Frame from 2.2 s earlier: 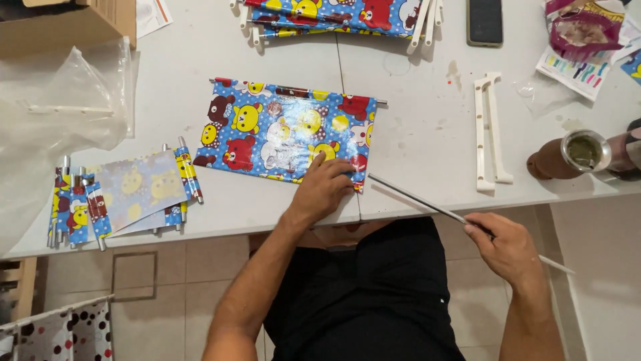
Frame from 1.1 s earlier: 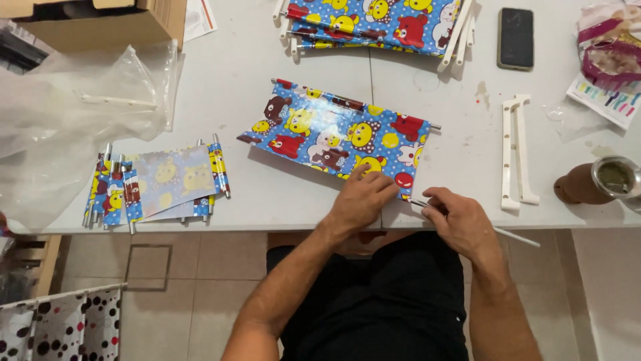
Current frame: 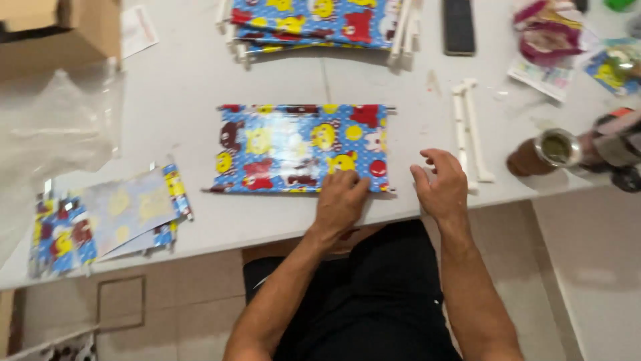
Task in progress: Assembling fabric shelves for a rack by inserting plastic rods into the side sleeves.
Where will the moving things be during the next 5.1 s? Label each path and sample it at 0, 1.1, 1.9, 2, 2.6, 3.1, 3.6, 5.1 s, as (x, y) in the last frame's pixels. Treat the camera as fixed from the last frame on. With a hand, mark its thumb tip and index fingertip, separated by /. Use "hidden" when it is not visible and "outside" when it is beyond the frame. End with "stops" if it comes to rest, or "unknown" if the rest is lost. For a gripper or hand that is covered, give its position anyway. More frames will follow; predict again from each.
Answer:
white plastic side bracket: (462, 138) (416, 140) (419, 133) (417, 136) (414, 138) (412, 135) (406, 136) (396, 145)
left hand: (368, 189)/(365, 187) (364, 184)/(366, 183) (371, 132)/(371, 125) (371, 109)/(372, 106) (380, 99)/(378, 97) (379, 99)/(376, 98) (378, 100)/(375, 100) (380, 185)/(386, 185)
right hand: (412, 167)/(422, 153) (422, 150)/(412, 152) (417, 101)/(413, 83) (411, 102)/(411, 81) (406, 104)/(398, 83) (407, 101)/(399, 83) (403, 101)/(401, 83) (397, 180)/(409, 155)

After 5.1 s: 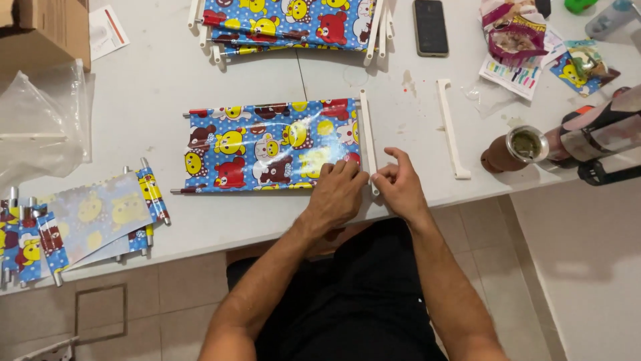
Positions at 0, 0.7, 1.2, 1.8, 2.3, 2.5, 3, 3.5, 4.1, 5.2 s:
long blue bear-print fabric shelf: (272, 145) (273, 158) (278, 155) (276, 154) (274, 154) (278, 158) (280, 151) (254, 109) (325, 96) (289, 162)
white plastic side bracket: (369, 142) (369, 147) (374, 146) (370, 143) (370, 149) (373, 153) (375, 147) (380, 162) (329, 182) (191, 166)
left hand: (358, 183)/(365, 182) (369, 184)/(367, 185) (374, 188)/(371, 190) (367, 188)/(364, 192) (358, 192)/(353, 194) (356, 190)/(353, 197) (359, 190)/(355, 196) (290, 187)/(284, 177) (282, 175)/(276, 175) (317, 190)/(324, 184)
right hand: (375, 177)/(385, 151) (370, 164)/(374, 143) (377, 166)/(381, 146) (374, 169)/(379, 150) (372, 172)/(379, 147) (366, 161)/(364, 148) (370, 164)/(367, 152) (354, 191)/(359, 183) (370, 146)/(379, 149) (411, 171)/(419, 156)

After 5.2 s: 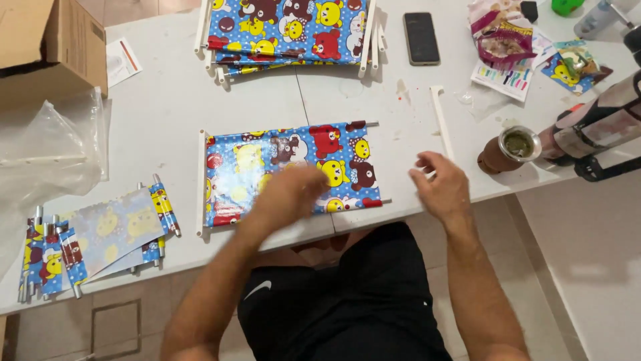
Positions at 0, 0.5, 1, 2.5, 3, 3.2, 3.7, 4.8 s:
long blue bear-print fabric shelf: (290, 172) (290, 172) (290, 172) (284, 174) (281, 174) (283, 176) (286, 169) (276, 164)
white plastic side bracket: (443, 125) (430, 133) (417, 138) (393, 154) (391, 162) (387, 164) (385, 151) (372, 156)
right hand: (408, 175)/(415, 161) (428, 147)/(438, 129) (419, 151)/(428, 126) (390, 133)/(383, 111) (385, 139)/(383, 119) (385, 142)/(384, 122) (372, 148)/(381, 116) (374, 170)/(374, 151)

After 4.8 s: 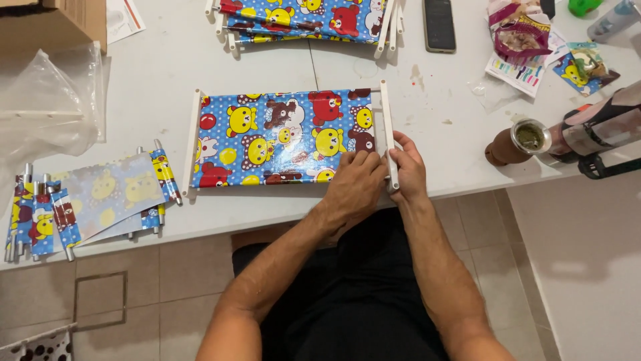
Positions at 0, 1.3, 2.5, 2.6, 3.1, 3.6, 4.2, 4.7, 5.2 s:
long blue bear-print fabric shelf: (286, 138) (288, 136) (324, 155) (321, 153) (332, 152) (309, 82) (357, 76) (349, 44) (346, 51)
white plastic side bracket: (191, 142) (191, 142) (198, 167) (193, 159) (199, 162) (159, 41) (405, 5) hidden hidden
white plastic side bracket: (390, 135) (389, 135) (443, 130) (437, 135) (455, 126) (434, 128) (336, 139) (333, 130) (334, 130)
left hand: (384, 178)/(386, 167) (383, 174)/(382, 173) (202, 185)/(229, 178) (198, 183)/(226, 176) (205, 184)/(232, 178) (197, 183)/(219, 145) (283, 120)/(284, 118) (286, 124)/(288, 123) (287, 123)/(288, 123)
right hand: (389, 150)/(389, 131) (387, 151)/(390, 134) (454, 135)/(432, 163) (447, 139)/(428, 167) (462, 136)/(438, 161) (432, 145)/(408, 160) (392, 101)/(402, 112) (379, 97)/(384, 108) (378, 98)/(381, 106)

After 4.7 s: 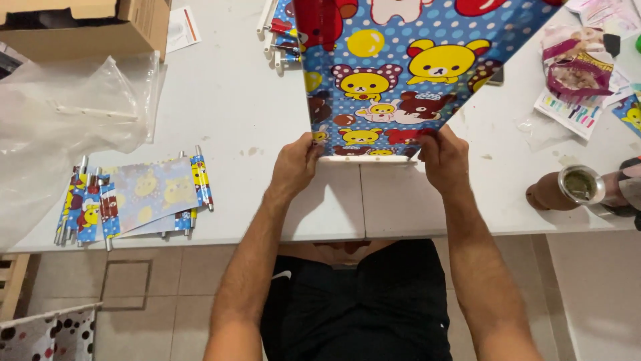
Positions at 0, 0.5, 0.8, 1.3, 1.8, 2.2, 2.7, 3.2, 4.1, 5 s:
long blue bear-print fabric shelf: (391, 75) (388, 78) (390, 78) (367, 74) (333, 134) (338, 203) (354, 270) (356, 260) (351, 171) (354, 167)
white plastic side bracket: hidden hidden hidden hidden (218, 105) (212, 204) (225, 272) (226, 267) (228, 167) (246, 167)
white plastic side bracket: (366, 159) (367, 157) (367, 156) (368, 157) (442, 170) (463, 188) (488, 253) (486, 252) (473, 175) (461, 161)
left hand: (319, 148)/(322, 147) (321, 147)/(322, 147) (321, 147)/(322, 147) (317, 148)/(316, 150) (242, 191)/(246, 175) (211, 192)/(208, 157) (198, 236)/(231, 223) (201, 223)/(217, 228) (229, 209)/(243, 225) (254, 192)/(263, 196)
right hand: (417, 134)/(421, 144) (415, 134)/(417, 141) (416, 134)/(418, 142) (416, 143)/(430, 129) (435, 161)/(433, 156) (461, 187)/(463, 163) (533, 212)/(495, 212) (527, 199)/(511, 212) (478, 169)/(466, 153) (454, 184)/(456, 185)

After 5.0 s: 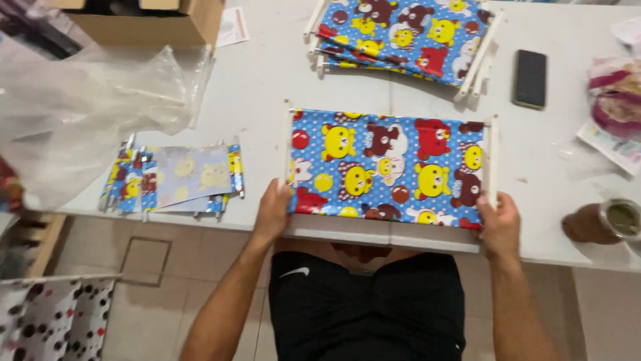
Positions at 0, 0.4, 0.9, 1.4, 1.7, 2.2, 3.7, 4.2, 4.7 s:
long blue bear-print fabric shelf: (386, 168) (390, 159) (382, 161) (372, 154) (370, 154) (339, 165) (327, 152) stops
white plastic side bracket: (285, 155) (268, 134) stops
white plastic side bracket: (492, 175) (482, 165) (473, 173) (459, 172) (458, 169) (411, 196) (416, 202) stops
short bear-print fabric panel with rods: (192, 174) (192, 174) (193, 173) (205, 163) (188, 152) (266, 88) (429, 157) (429, 159) (426, 151)
left hand: (285, 182)/(292, 187) (286, 181)/(280, 171) (244, 185)/(239, 169) (251, 182)/(244, 169) (219, 150)/(210, 137) (227, 98)/(228, 79) (393, 202)/(387, 161) (390, 202)/(382, 161) (386, 199)/(375, 158)
right hand: (482, 199)/(484, 200) (479, 194)/(495, 185) (472, 199)/(486, 188) (457, 212)/(463, 196) (455, 216)/(459, 198) (395, 226)/(395, 206) (457, 121)/(471, 95) (455, 127)/(469, 105) (464, 132)/(484, 119)

